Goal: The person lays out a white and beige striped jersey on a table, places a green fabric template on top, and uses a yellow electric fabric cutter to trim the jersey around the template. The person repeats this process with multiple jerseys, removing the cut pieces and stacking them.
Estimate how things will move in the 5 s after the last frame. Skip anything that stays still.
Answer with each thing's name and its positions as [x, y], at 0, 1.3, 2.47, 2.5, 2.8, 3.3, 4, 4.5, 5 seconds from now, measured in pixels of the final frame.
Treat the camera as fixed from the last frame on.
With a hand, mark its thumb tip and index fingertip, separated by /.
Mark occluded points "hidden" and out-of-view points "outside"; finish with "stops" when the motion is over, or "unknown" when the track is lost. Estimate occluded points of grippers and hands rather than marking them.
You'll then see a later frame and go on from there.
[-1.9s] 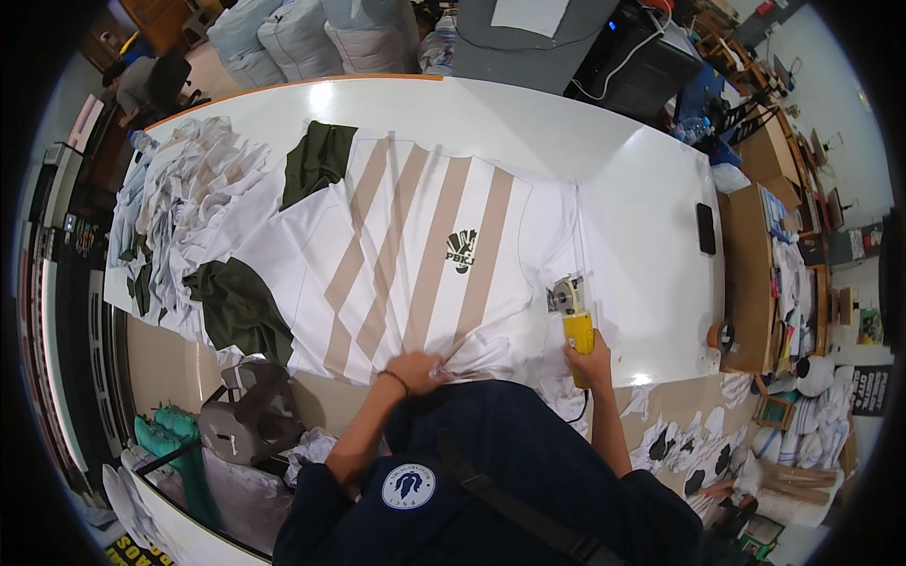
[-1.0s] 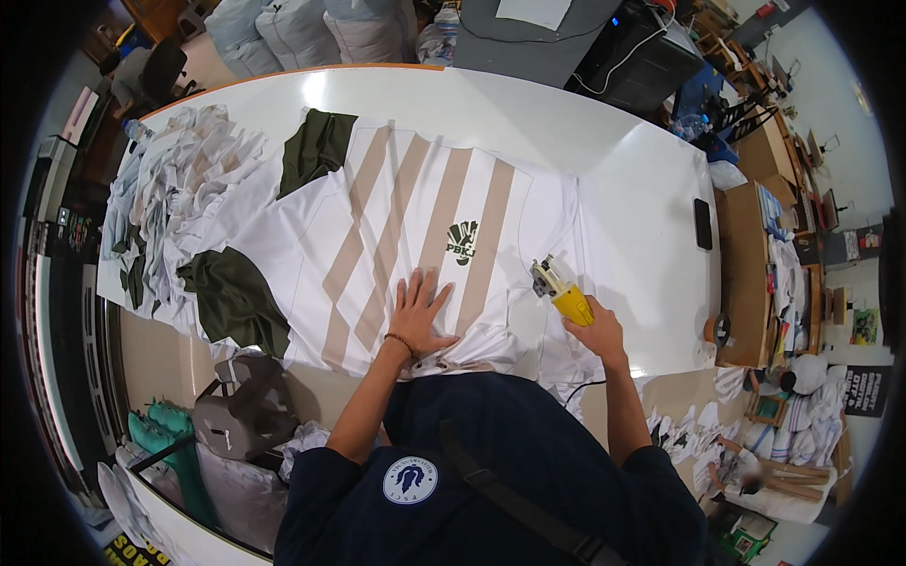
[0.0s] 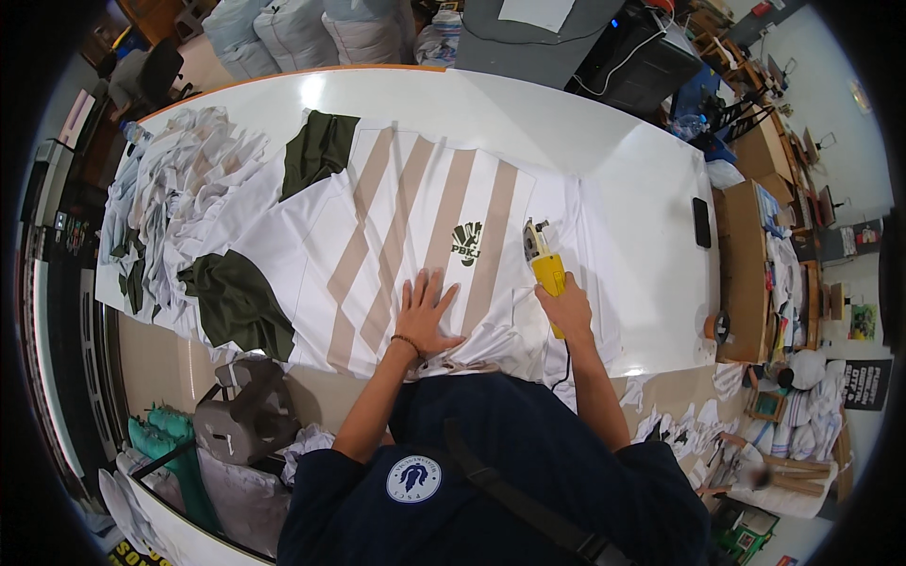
yellow electric fabric cutter: [548, 270] [566, 192] [586, 356] [586, 357] [584, 340] [572, 317] [542, 263] [523, 235] [497, 212]
white and beige striped jersey panel: [425, 252] [425, 252] [415, 290] stops
right hand: [540, 288]/[561, 284] [553, 202]/[572, 209] [579, 375]/[596, 355] [578, 374]/[595, 355] [573, 356]/[592, 340] [565, 335]/[583, 320] [540, 284]/[560, 264] [529, 260]/[543, 228] [509, 236]/[519, 211]

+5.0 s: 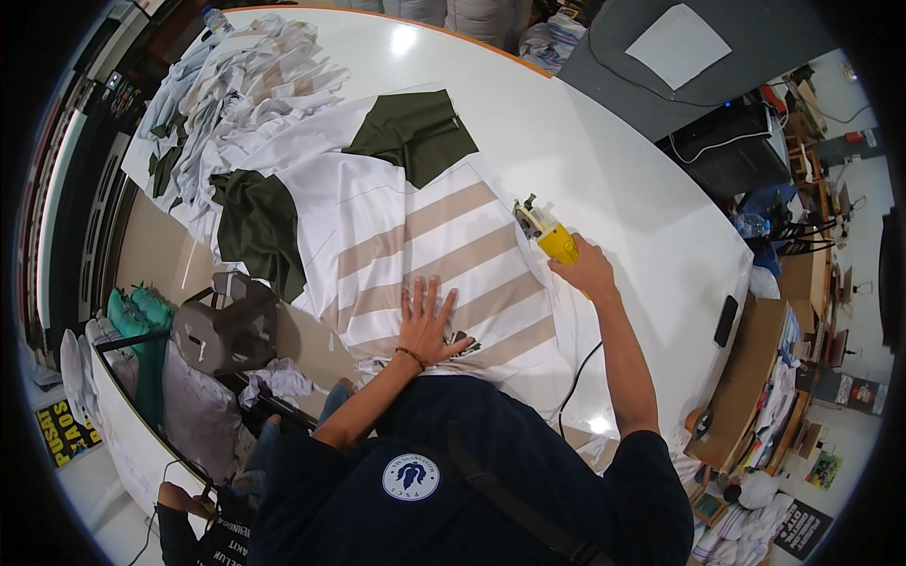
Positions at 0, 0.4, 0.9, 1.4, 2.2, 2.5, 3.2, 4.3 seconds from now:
yellow electric fabric cutter: [555, 242] [542, 219] [515, 186] [502, 168] [652, 368] [663, 365] stops
white and beige striped jersey panel: [443, 279] [443, 279] [443, 279] [443, 279] [418, 252] [409, 244] [401, 247] [534, 266]
white fabric with two green sleeve panels: [319, 166] [319, 166] [319, 166] [319, 166] [319, 166] [319, 166] [319, 166] [434, 278]
right hand: [554, 265]/[571, 244] [543, 244]/[559, 222] [520, 212]/[537, 195] [505, 195]/[521, 177] [647, 364]/[636, 370] [659, 361]/[655, 369] [423, 360]/[418, 349] [556, 321]/[558, 309]

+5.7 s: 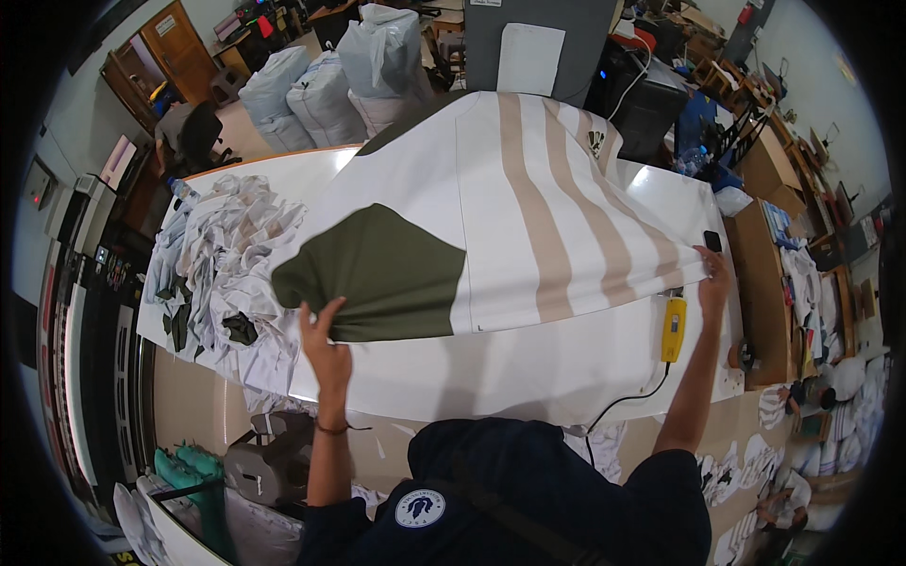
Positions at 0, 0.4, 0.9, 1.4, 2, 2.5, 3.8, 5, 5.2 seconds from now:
yellow electric fabric cutter: [674, 323] [673, 312] [668, 342] [648, 364] [628, 359] [632, 375] [573, 466] [566, 420] [564, 407]
white and beige striped jersey panel: [573, 212] [575, 242] [585, 259] [583, 262] [585, 268] [578, 267] stops
white fabric with two green sleeve panels: [389, 187] [417, 236] [413, 270] [420, 267] [424, 279] [432, 286] stops
left hand: [333, 341]/[339, 299] [399, 380]/[404, 355] [432, 353]/[408, 320] [450, 399]/[416, 349] [464, 432]/[426, 382] [463, 410]/[444, 370] [367, 362]/[338, 344] stops
right hand: [704, 273]/[698, 249] [666, 308]/[688, 297] [659, 338]/[659, 344] [629, 365]/[636, 364] [613, 375]/[630, 366] [618, 391]/[637, 379] [558, 481]/[588, 457] [559, 438]/[580, 419] [557, 426]/[576, 408]

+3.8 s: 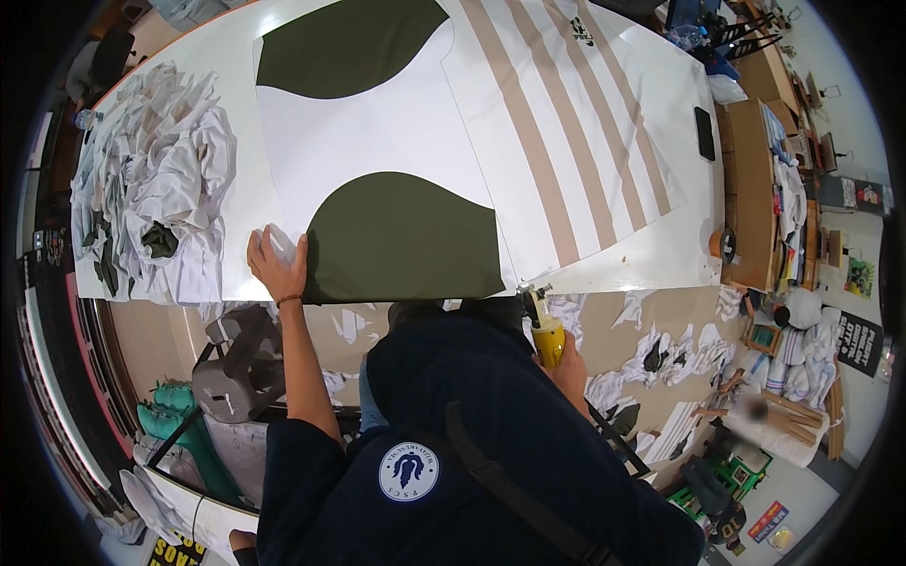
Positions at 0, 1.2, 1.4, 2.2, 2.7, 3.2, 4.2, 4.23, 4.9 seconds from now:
yellow electric fabric cutter: [548, 340] [541, 288] [538, 273] [516, 195] [493, 128] [472, 79] [566, 194] [569, 196] [626, 229]
white and beige striped jersey panel: [566, 134] [566, 134] [566, 134] [566, 134] [566, 134] [566, 134] [566, 134] [566, 134] [544, 117]
white fabric with two green sleeve panels: [375, 134] [375, 134] [375, 134] [375, 134] [375, 134] [375, 134] [357, 116] [358, 116] [401, 207]
left hand: [302, 239]/[266, 227] [306, 239]/[270, 227] [307, 238]/[270, 228] [310, 239]/[273, 229] [312, 240]/[273, 229] [312, 242]/[274, 232] [336, 145]/[315, 134] [338, 147]/[313, 134] [362, 197]/[329, 162]
right hand: [534, 358]/[564, 331] [534, 310]/[556, 287] [531, 295]/[553, 275] [514, 222]/[537, 196] [494, 158]/[519, 131] [474, 107]/[497, 84] [550, 205]/[560, 195] [554, 208]/[564, 197] [614, 237]/[623, 228]

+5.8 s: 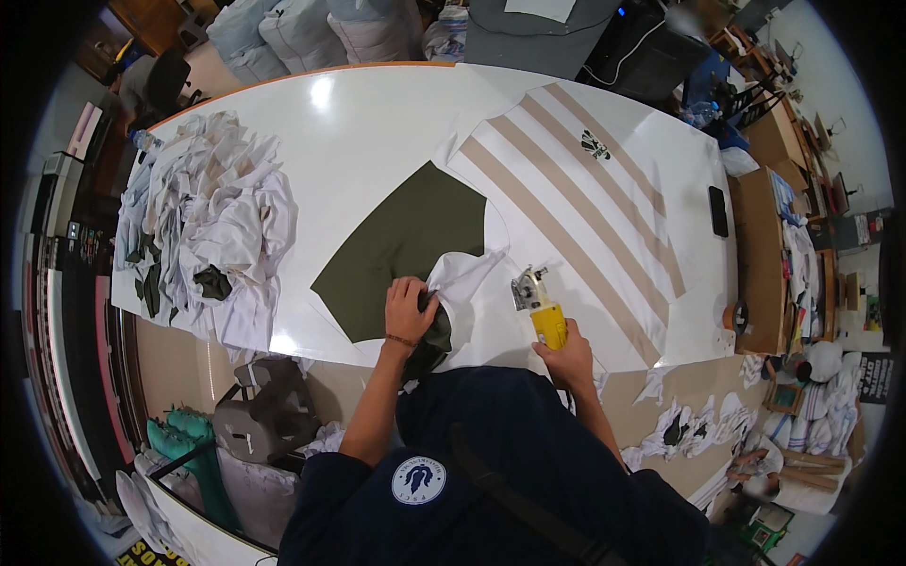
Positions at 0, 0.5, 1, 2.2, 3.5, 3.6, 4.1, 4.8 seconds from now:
yellow electric fabric cutter: [546, 323] [530, 296] [533, 285] [532, 222] [557, 234] [570, 238] [665, 345] [638, 295]
white and beige striped jersey panel: [578, 219] [578, 219] [578, 219] [578, 219] [578, 219] [578, 219] [577, 230] [274, 199]
white fabric with two green sleeve panels: [432, 276] [418, 274] [406, 262] stops
left hand: [435, 298]/[424, 288] [434, 299]/[424, 289] [437, 300]/[426, 289] [436, 302]/[423, 292] [423, 285]/[399, 258] [428, 276]/[406, 249] [553, 278]/[548, 257] [126, 162]/[142, 152]
right hand: [537, 345]/[562, 324] [521, 319]/[549, 295] [523, 308]/[551, 284] [538, 247]/[547, 209] [551, 257]/[556, 234] [563, 263]/[569, 241] [653, 347]/[659, 345] [635, 290]/[634, 291]

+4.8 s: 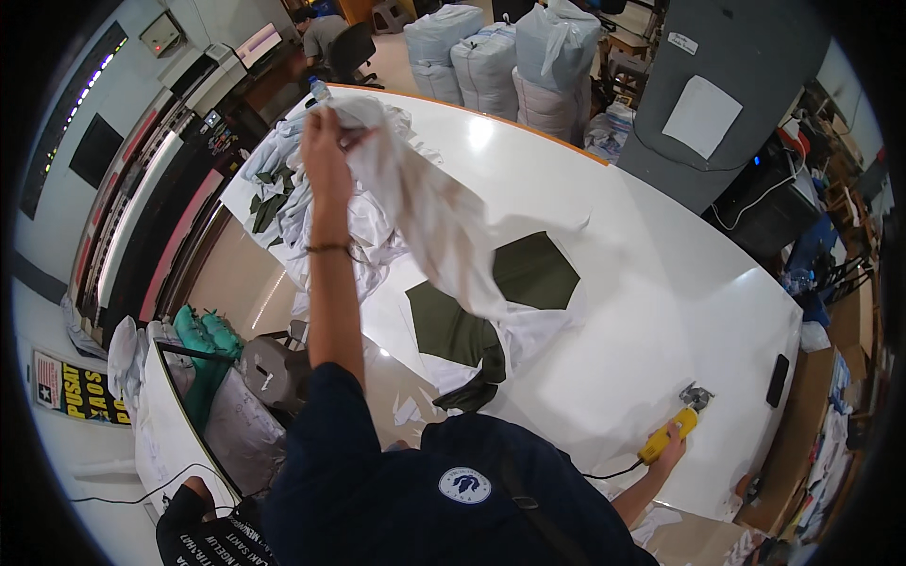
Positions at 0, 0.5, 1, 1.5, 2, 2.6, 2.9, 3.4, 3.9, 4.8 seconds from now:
yellow electric fabric cutter: [675, 429] [679, 407] [711, 383] [703, 394] [703, 394] [703, 394] [704, 387] [705, 388] [705, 391] [660, 357]
white and beige striped jersey panel: [422, 205] [301, 133] [340, 142] [340, 142] [340, 142] [340, 142] [340, 142] [340, 142] [340, 142] [324, 129]
white fabric with two green sleeve panels: [495, 314] [495, 314] [507, 309] [559, 374] [600, 241] [649, 274] [640, 322] [637, 310] [638, 299] [638, 299]
left hand: [326, 104]/[341, 105] [392, 118]/[385, 103] [531, 363]/[519, 356] [493, 360]/[504, 342] [456, 157]/[468, 139] [543, 334]/[568, 321] [557, 357]/[571, 341] [551, 357]/[541, 298] [439, 264]/[423, 254] [350, 100]/[348, 101]
right hand: [674, 423]/[673, 424] [677, 405]/[676, 406] [687, 385]/[714, 381] [597, 401]/[589, 384] [729, 255]/[735, 235] [734, 357]/[757, 359] [701, 396]/[701, 405] [706, 388]/[700, 396] [705, 390]/[701, 401] [593, 270]/[605, 269]

